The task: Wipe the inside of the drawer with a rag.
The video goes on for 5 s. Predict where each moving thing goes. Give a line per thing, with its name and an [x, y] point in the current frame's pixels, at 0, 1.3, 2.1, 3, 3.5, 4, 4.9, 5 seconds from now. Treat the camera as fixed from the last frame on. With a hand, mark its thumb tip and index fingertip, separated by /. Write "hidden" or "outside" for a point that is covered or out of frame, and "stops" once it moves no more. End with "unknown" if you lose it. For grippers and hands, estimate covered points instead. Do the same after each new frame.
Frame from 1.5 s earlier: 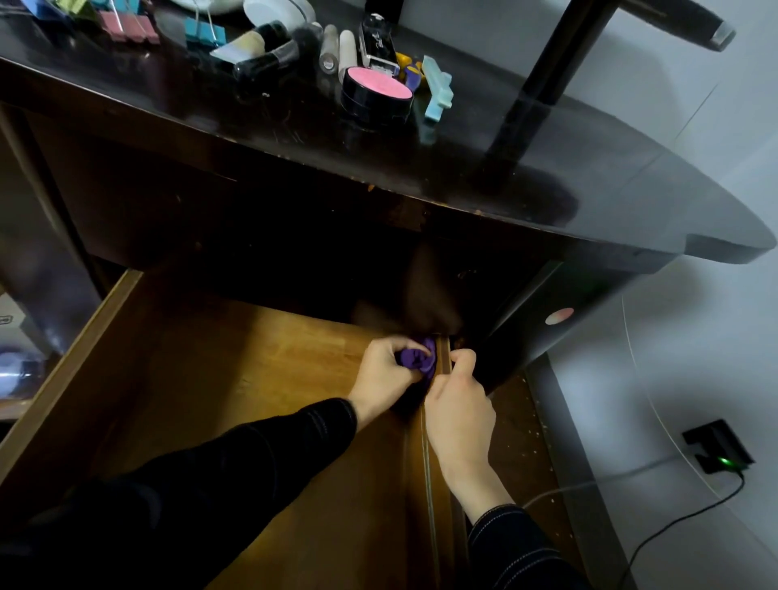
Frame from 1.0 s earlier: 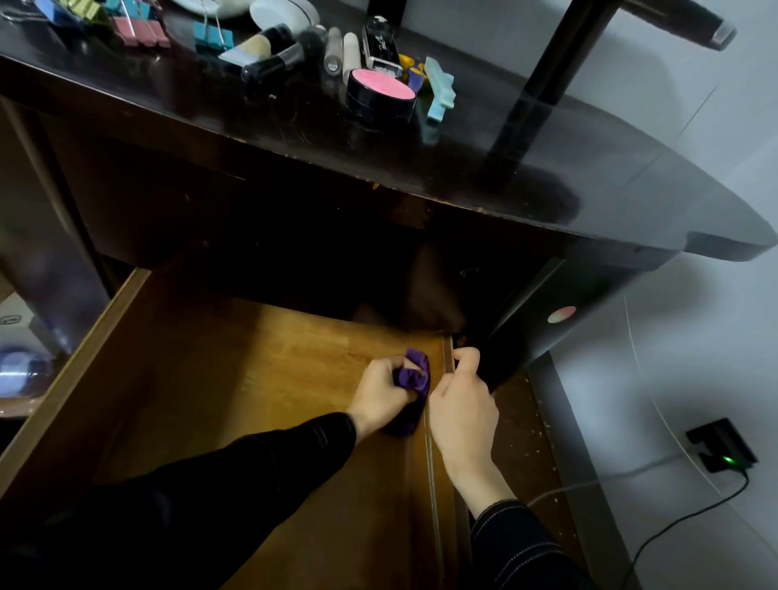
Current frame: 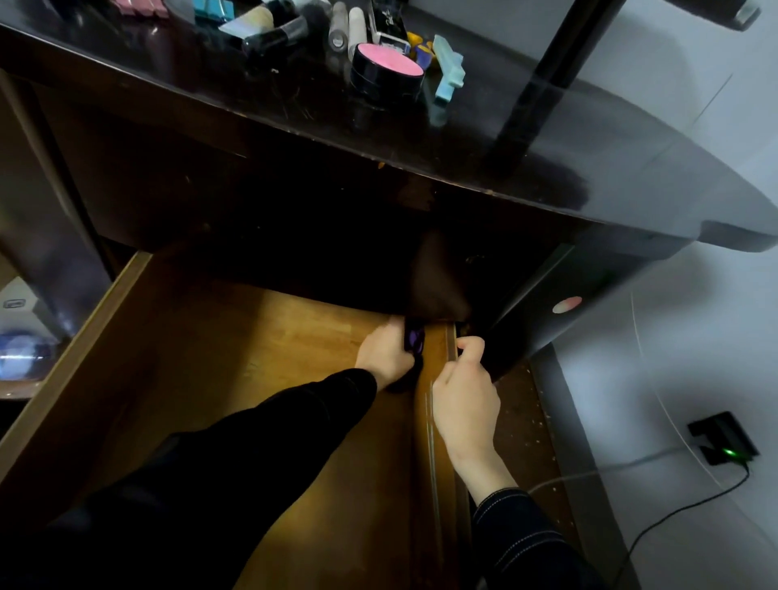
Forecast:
purple rag: [413, 347] [402, 417] [418, 388] [430, 383] [413, 413] [422, 414] [431, 403] [425, 409]
left hand: [404, 353]/[406, 336] [393, 422]/[408, 401] [419, 393]/[429, 367] [434, 393]/[443, 375] [414, 421]/[418, 407] [420, 421]/[427, 414] [427, 421]/[428, 400] [421, 427]/[421, 408]
right hand: [456, 358]/[457, 349] [458, 359]/[461, 348] [461, 367]/[446, 370] [467, 369]/[454, 364] [468, 367]/[459, 364] [469, 369]/[455, 368] stops

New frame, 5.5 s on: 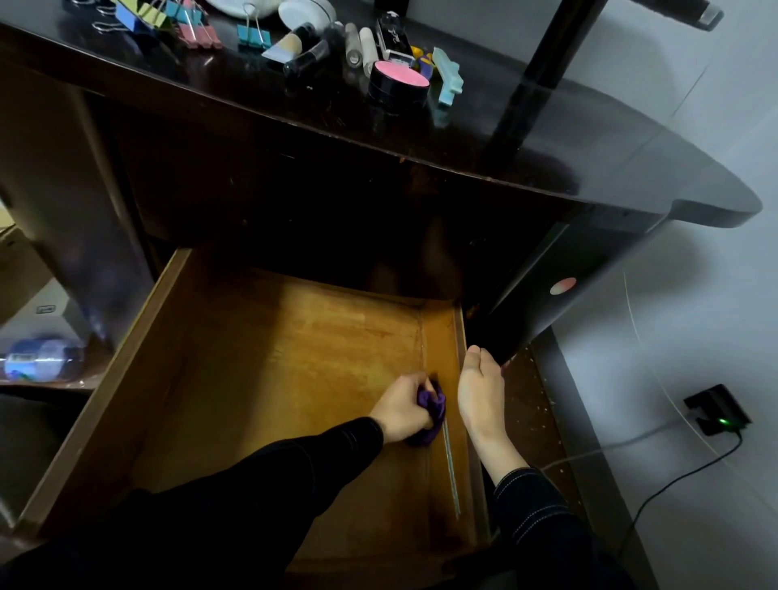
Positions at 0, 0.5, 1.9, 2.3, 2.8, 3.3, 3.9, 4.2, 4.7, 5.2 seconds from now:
purple rag: [429, 409] [441, 394] [429, 447] [429, 455] [439, 447] [427, 470] [418, 430] [416, 502] [445, 505] [450, 495]
left hand: [426, 420]/[430, 401] [442, 406]/[442, 389] [432, 453]/[438, 427] [432, 461]/[442, 435] [430, 459]/[453, 439] [420, 466]/[440, 466] [413, 434]/[414, 422] [402, 508]/[419, 504] [451, 533]/[448, 509] [463, 508]/[457, 486]

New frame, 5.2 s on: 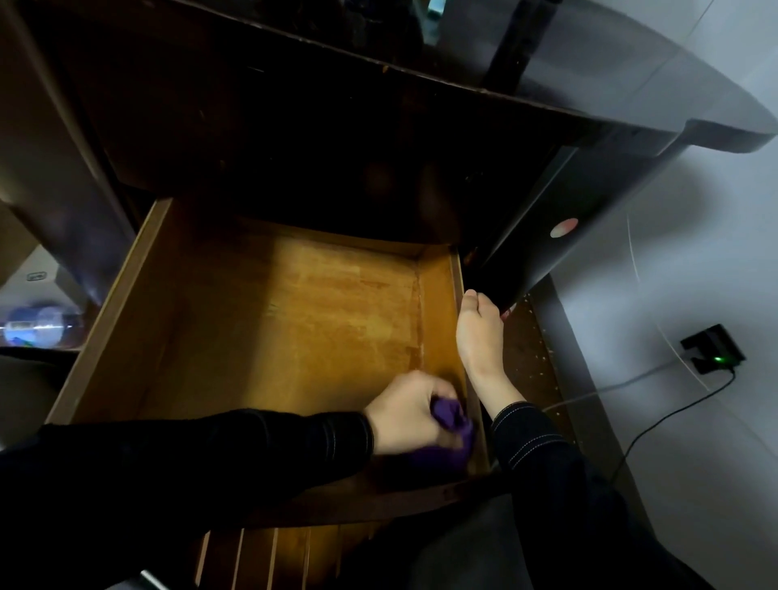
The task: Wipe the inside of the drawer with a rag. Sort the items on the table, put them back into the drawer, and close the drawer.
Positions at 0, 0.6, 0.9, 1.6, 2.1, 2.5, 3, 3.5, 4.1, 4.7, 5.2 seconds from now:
purple rag: [449, 432] [466, 437] [454, 441] [418, 422] [419, 369] [431, 444] [457, 282] [599, 50] [597, 24] [584, 26] [584, 26]
left hand: [462, 443]/[455, 424] [484, 467]/[457, 444] [475, 468]/[453, 439] [434, 424]/[432, 393] [424, 376]/[413, 351] [443, 466]/[444, 450] [450, 279]/[471, 197] outside outside outside outside
right hand: [473, 292]/[464, 289] [472, 291]/[457, 299] [473, 292]/[458, 304] [473, 292]/[457, 303] [472, 291]/[457, 304] [474, 302]/[461, 309] [483, 242]/[457, 216] outside [553, 28]/[572, 7] outside outside

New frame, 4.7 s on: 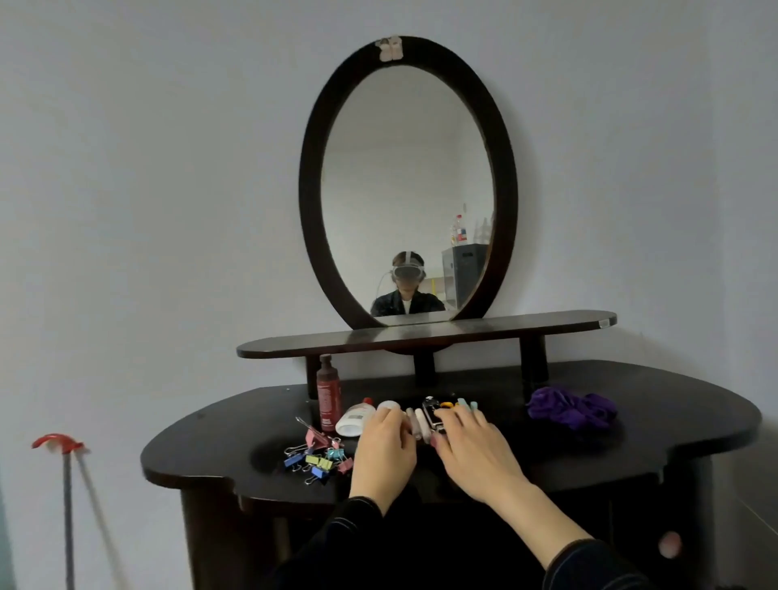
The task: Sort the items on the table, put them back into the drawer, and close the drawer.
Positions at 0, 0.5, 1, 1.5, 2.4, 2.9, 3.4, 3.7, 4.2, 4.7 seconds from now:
dark red spray bottle: [328, 394] [328, 394] [328, 388] [279, 400] [291, 407] [294, 419] [308, 528] outside outside outside
white lotion bottle with red cap: [355, 418] [355, 418] [355, 418] [355, 418] [356, 422] [360, 384] [408, 492] outside outside outside
left hand: [403, 430]/[406, 435] [341, 392]/[339, 386] [346, 380]/[331, 376] [280, 369]/[278, 380] [287, 379]/[288, 393] [280, 382]/[289, 399] [316, 468]/[349, 487] outside outside outside
right hand: [434, 430]/[436, 411] [395, 437]/[405, 420] [393, 435]/[402, 426] [401, 419]/[405, 429] [335, 413]/[363, 397] [344, 382]/[359, 379] [394, 479]/[393, 465] outside outside outside

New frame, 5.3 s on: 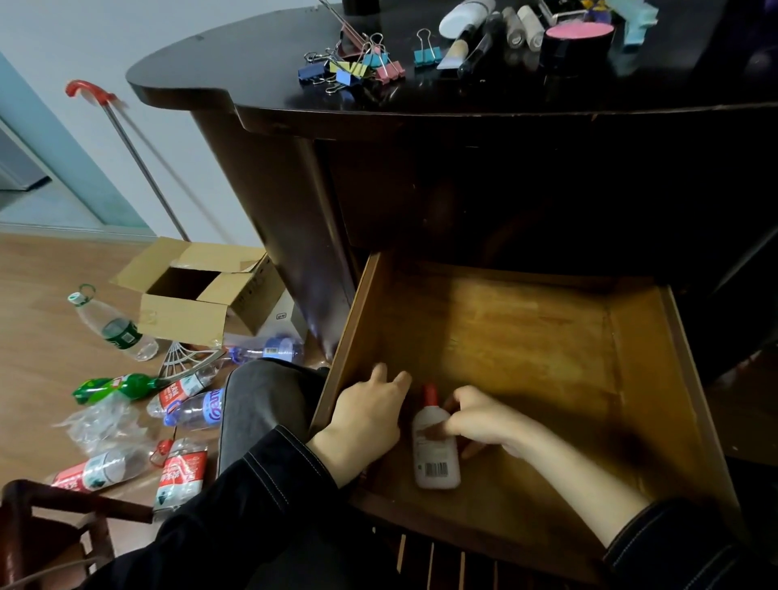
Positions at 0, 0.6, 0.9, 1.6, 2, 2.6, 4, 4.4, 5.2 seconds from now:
white lotion bottle with red cap: [434, 444] [412, 453] [395, 457] [404, 451] [403, 452] [404, 452] hidden hidden hidden
small white roll-on bottle: [467, 15] [467, 15] [467, 15] [467, 15] [467, 15] [467, 15] [467, 15] outside outside
left hand: [388, 412]/[402, 380] [372, 421]/[377, 418] [367, 425]/[373, 421] [372, 424]/[375, 417] [372, 423]/[373, 419] [374, 423]/[378, 415] outside [481, 2]/outside outside
right hand: [421, 429]/[439, 410] [409, 441]/[427, 425] [406, 445]/[417, 429] [409, 439]/[423, 418] [403, 444]/[425, 420] [413, 451]/[427, 424] [521, 34]/[520, 56] [543, 8]/[526, 31] outside

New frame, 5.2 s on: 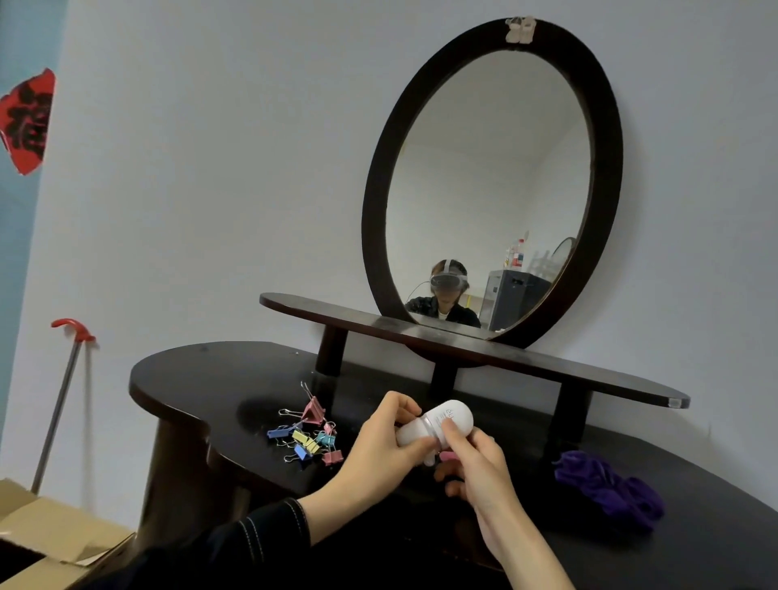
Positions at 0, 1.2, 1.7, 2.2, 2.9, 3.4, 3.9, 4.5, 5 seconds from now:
small white roll-on bottle: [435, 426] [563, 464] [577, 468] [548, 479] outside outside outside outside outside
pair of light blue sealing clips: hidden [489, 449] [513, 451] [471, 444] outside outside outside outside outside
left hand: [432, 437]/[422, 412] [510, 464]/[495, 443] [501, 463]/[509, 445] [467, 475]/[475, 459] outside outside outside outside outside
right hand: [444, 418]/[435, 428] [569, 441]/[560, 457] [585, 447]/[571, 459] [545, 452]/[543, 469] outside outside outside outside outside

